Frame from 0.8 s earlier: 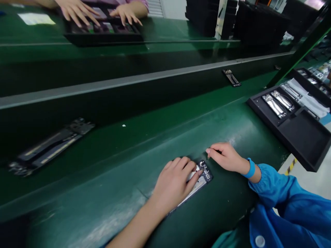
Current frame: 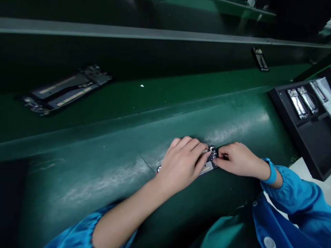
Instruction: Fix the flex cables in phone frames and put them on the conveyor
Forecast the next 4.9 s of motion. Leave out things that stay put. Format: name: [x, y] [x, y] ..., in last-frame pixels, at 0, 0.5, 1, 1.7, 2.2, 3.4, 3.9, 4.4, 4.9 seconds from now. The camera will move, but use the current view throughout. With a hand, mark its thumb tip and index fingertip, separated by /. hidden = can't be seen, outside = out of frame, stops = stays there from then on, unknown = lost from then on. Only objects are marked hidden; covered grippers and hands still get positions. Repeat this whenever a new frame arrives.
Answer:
thin black pick tool: [223, 155] [218, 147] [216, 145] [219, 146] [217, 146] [220, 145] [220, 145] [220, 142] [220, 139]
left hand: [207, 152]/[204, 153] [208, 154]/[205, 156] [207, 154]/[204, 159] [205, 151]/[207, 154] [206, 147]/[206, 147] [211, 172]/[210, 151] stops
right hand: [216, 159]/[227, 164] [213, 155]/[218, 166] [212, 152]/[219, 165] [214, 153]/[218, 162] [213, 151]/[221, 160] [211, 146]/[216, 152] [212, 146]/[218, 152] [213, 143]/[219, 151] [213, 148]/[224, 156]

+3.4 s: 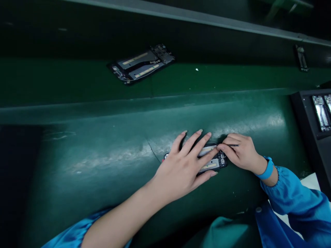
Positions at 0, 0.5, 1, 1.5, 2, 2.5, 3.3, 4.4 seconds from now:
thin black pick tool: [229, 145] [230, 145] [230, 142] [229, 138] [225, 135] stops
left hand: [216, 171]/[218, 149] [216, 171]/[219, 149] [216, 171]/[219, 148] [215, 169]/[217, 149] [204, 162]/[207, 146] [184, 149]/[183, 153] [186, 148]/[186, 153] [211, 146]/[208, 144]
right hand: [220, 145]/[224, 152] [221, 145]/[226, 152] [222, 141]/[227, 151] [221, 146]/[232, 158] [221, 147]/[228, 157] [220, 149]/[225, 160] [221, 149]/[227, 160] [220, 147]/[226, 158]

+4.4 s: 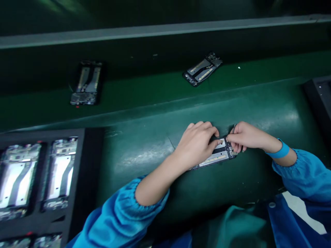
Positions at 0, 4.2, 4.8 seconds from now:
phone frame with flex cable: [211, 154] hidden [291, 55]
phone frame with flex cable: [203, 69] [224, 140] [215, 149]
left hand: [220, 139]/[217, 138] [230, 149]/[223, 116] [228, 140]/[225, 129]
right hand: [229, 141]/[234, 150] [250, 108]/[248, 110] [233, 153]/[242, 148]

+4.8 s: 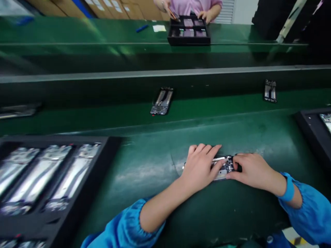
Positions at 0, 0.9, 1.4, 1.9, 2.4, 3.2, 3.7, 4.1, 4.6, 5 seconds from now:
phone frame with flex cable: [209, 168] [208, 168] [208, 169] [208, 169] [209, 168] [208, 169] [207, 165] [212, 154] [215, 152] [216, 153]
thin black pick tool: hidden [233, 156] [234, 156] [233, 155] [234, 155] [236, 155] [238, 153] [252, 173] [242, 137] hidden
left hand: [223, 161]/[221, 150] [223, 161]/[222, 165] [222, 161]/[220, 166] [223, 155]/[223, 159] [222, 175]/[224, 160] [224, 179]/[227, 160] [222, 176]/[226, 159] [219, 182]/[227, 172] [218, 183]/[228, 172] [218, 185]/[228, 172]
right hand: [228, 176]/[238, 171] [228, 164]/[234, 175] [229, 164]/[233, 173] [228, 163]/[233, 172] [241, 148]/[236, 155] [230, 154]/[235, 163] [233, 152]/[235, 164] [247, 167]/[243, 176] [235, 137]/[239, 149] [225, 140]/[229, 146]

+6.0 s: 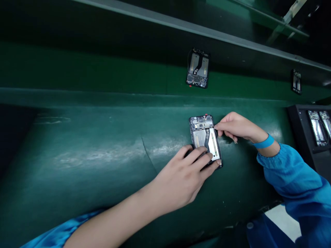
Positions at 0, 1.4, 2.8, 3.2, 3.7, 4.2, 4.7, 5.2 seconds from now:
phone frame with flex cable: [205, 142] [207, 143] [230, 84] [213, 81] stops
phone frame with flex cable: [199, 68] [199, 68] [199, 68] [209, 166] [210, 164] [208, 163] stops
left hand: [207, 176]/[220, 164] [205, 174]/[218, 165] [217, 90]/[206, 95] [200, 148]/[202, 139] [223, 157]/[219, 159] [223, 156]/[219, 160] [223, 156]/[220, 160] [225, 152]/[222, 155]
right hand: [215, 129]/[220, 137] [224, 160]/[229, 169] [235, 147]/[235, 159] [235, 156]/[245, 164] [229, 166]/[243, 167] [229, 161]/[237, 170] stops

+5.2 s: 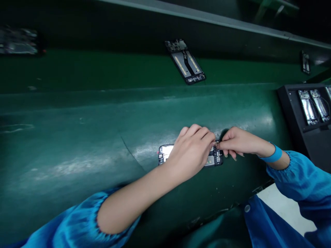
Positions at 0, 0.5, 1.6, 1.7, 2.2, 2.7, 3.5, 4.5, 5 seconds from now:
thin black pick tool: hidden [225, 137] [226, 135] [223, 131] [220, 132] stops
left hand: [213, 141]/[211, 145] [209, 141]/[213, 137] [211, 163]/[213, 145] [211, 162]/[212, 145] [211, 162]/[211, 150] [176, 145]/[178, 150] [184, 143]/[187, 149] [202, 139]/[205, 143] [208, 135]/[212, 140]
right hand: [219, 148]/[226, 157] [222, 140]/[222, 151] [220, 132]/[223, 142] [218, 130]/[224, 142] [216, 143]/[223, 151] [216, 145]/[221, 154] [215, 143]/[220, 153] [215, 143]/[219, 152] [212, 143]/[220, 151]

